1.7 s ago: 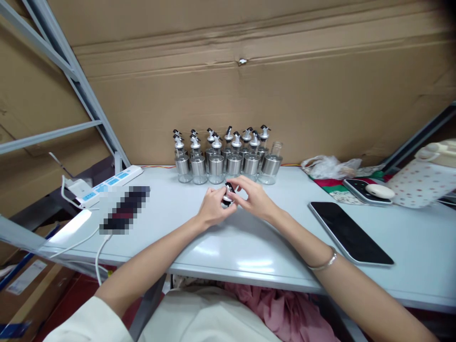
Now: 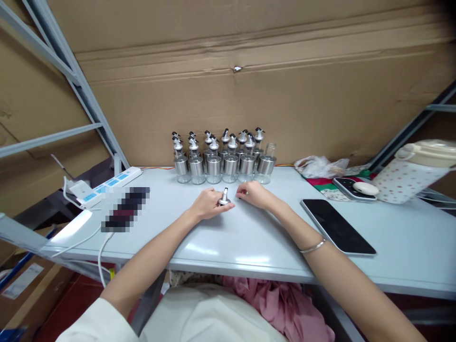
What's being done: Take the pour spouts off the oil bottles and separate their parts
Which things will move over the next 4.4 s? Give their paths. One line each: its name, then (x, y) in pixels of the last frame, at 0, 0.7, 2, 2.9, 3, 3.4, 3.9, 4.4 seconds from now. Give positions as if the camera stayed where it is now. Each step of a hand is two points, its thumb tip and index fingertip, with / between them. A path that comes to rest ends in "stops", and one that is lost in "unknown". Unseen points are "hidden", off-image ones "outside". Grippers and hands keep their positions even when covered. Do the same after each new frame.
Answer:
silver pour spout: (224, 199) (229, 203) (227, 194) (220, 189) (222, 187) (222, 189) (225, 187) (226, 186)
small black spout tip: (226, 189) (231, 194) (241, 204) stops
round black stopper: hidden hidden hidden (222, 189) (223, 187) (224, 189) (229, 186) (232, 186)
left hand: (233, 204)/(222, 207) (235, 209)/(223, 211) (227, 195)/(233, 194) (228, 197)/(223, 187) (227, 195)/(224, 184) (227, 195)/(226, 185) (224, 190)/(224, 185) (224, 190)/(220, 193)
right hand: (238, 193)/(239, 197) (229, 189)/(236, 198) (243, 204)/(244, 205) (228, 191)/(227, 194) (229, 190)/(227, 192) (229, 190)/(226, 188) (228, 187)/(231, 195) (229, 183)/(235, 192)

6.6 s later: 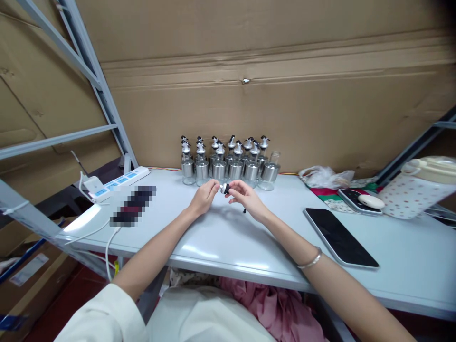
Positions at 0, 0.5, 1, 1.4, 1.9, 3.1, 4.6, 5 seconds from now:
silver pour spout: (223, 189) (225, 188) (212, 183) (219, 197) (215, 194) hidden hidden (215, 195)
round black stopper: (227, 189) (230, 189) (233, 189) (229, 192) (218, 214) stops
glass oil bottle with steel sleeve: (252, 171) (252, 171) (252, 171) (252, 171) (252, 171) (255, 157) (240, 190) (236, 195)
silver pour spout: (254, 149) (254, 149) (254, 149) (254, 149) (254, 149) (279, 122) (249, 156) (250, 156)
black spout lever: (255, 143) (255, 143) (255, 143) (255, 143) (255, 143) (284, 113) hidden hidden
left hand: (219, 185)/(219, 191) (222, 183)/(216, 197) (210, 176)/(209, 191) (217, 192)/(217, 196) (213, 194)/(215, 195) (228, 187)/(214, 166) (247, 209)/(239, 191) (232, 214)/(248, 206)
right hand: (229, 190)/(231, 188) (232, 192)/(233, 189) (236, 193)/(231, 193) (232, 196)/(226, 191) (223, 211)/(217, 207) (270, 119)/(266, 120) (241, 129)/(248, 155) (252, 121)/(255, 151)

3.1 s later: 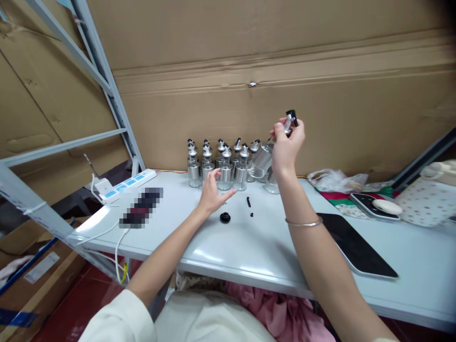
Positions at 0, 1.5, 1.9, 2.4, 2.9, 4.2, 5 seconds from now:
glass oil bottle with steel sleeve: (263, 160) (249, 193) (246, 199) (249, 196) (240, 190) (258, 176) (258, 175)
silver pour spout: (288, 124) (258, 159) (258, 159) (261, 156) hidden hidden hidden
left hand: (235, 190)/(221, 169) (255, 213)/(247, 194) (240, 218)/(256, 209) (257, 217)/(257, 206) (251, 205)/(243, 192) (190, 171)/(185, 169) (192, 173)/(187, 170)
right hand: (278, 122)/(274, 123) (249, 132)/(257, 158) (260, 125)/(264, 154) (262, 124)/(262, 149) (239, 170)/(245, 169) (259, 164)/(260, 163) (281, 176)/(287, 177)

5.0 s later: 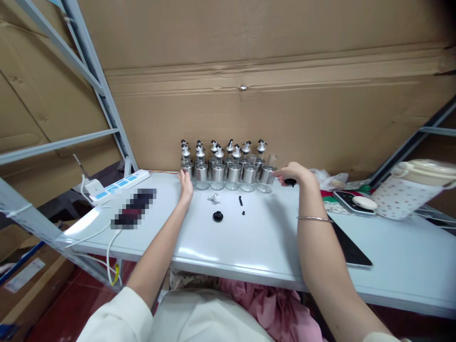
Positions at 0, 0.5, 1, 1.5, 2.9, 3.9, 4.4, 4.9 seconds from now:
silver pour spout: hidden hidden hidden (220, 183) (226, 198) (228, 200) stops
left hand: (186, 173)/(181, 170) (186, 173)/(182, 169) (200, 179)/(186, 166) (223, 187)/(223, 174) (229, 200)/(221, 203) (231, 204)/(225, 209) (231, 206)/(223, 209) (230, 207)/(221, 208)
right hand: (270, 176)/(276, 176) (264, 180)/(268, 182) (267, 145)/(268, 147) (217, 168)/(217, 167) (222, 197)/(226, 192) (226, 196)/(234, 198) (226, 200)/(234, 198) (224, 206)/(233, 198)

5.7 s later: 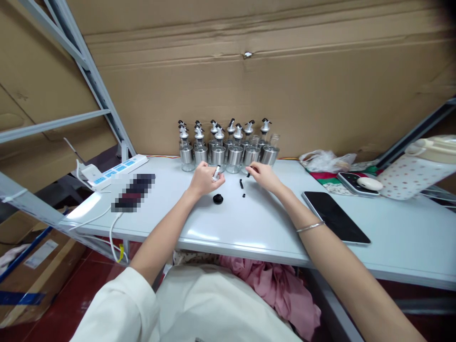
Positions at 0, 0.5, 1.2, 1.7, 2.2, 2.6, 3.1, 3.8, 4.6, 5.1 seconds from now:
silver pour spout: (216, 174) (208, 170) (207, 168) (206, 167) (206, 167) (206, 167) (207, 168) (211, 171) (218, 178) (223, 183)
black spout lever: (249, 175) (247, 179) (246, 181) (243, 182) stops
small black spout tip: (218, 166) (210, 163) (209, 162) (207, 160) (208, 161) (208, 161) (208, 161) (213, 164) (222, 172) (227, 177)
left hand: (221, 175)/(215, 181) (214, 170)/(209, 177) (213, 169)/(208, 175) (212, 167)/(207, 174) (212, 167)/(207, 174) (212, 168)/(208, 174) (213, 168)/(208, 175) (217, 172)/(212, 178) (219, 182)/(216, 187) (227, 190)/(223, 191)
right hand: (246, 167)/(249, 174) (248, 175)/(248, 179) (251, 178)/(243, 179) (252, 181)/(239, 178) (249, 179)/(241, 180) (249, 180)/(240, 181) (248, 181)/(238, 180) (244, 181)/(236, 182) (235, 173)/(232, 176) (226, 177)/(228, 182)

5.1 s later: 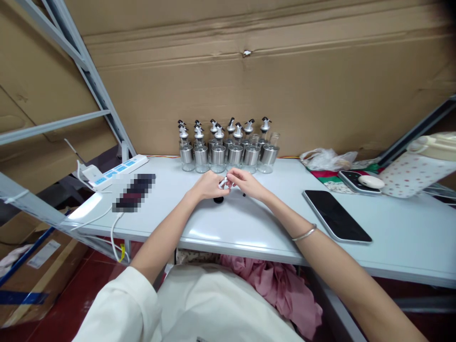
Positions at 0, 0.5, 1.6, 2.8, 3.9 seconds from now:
silver pour spout: (223, 182) (225, 181) (217, 168) (221, 172) (230, 175)
small black spout tip: (227, 177) (230, 176) (243, 186) (242, 191) hidden
left hand: (227, 190)/(223, 190) (232, 186)/(226, 185) (214, 170)/(222, 169) (228, 175)/(226, 169) (228, 171)/(229, 174)
right hand: (226, 176)/(228, 181) (232, 175)/(235, 181) (245, 187)/(243, 184) (238, 183)/(236, 181) (232, 170)/(241, 184)

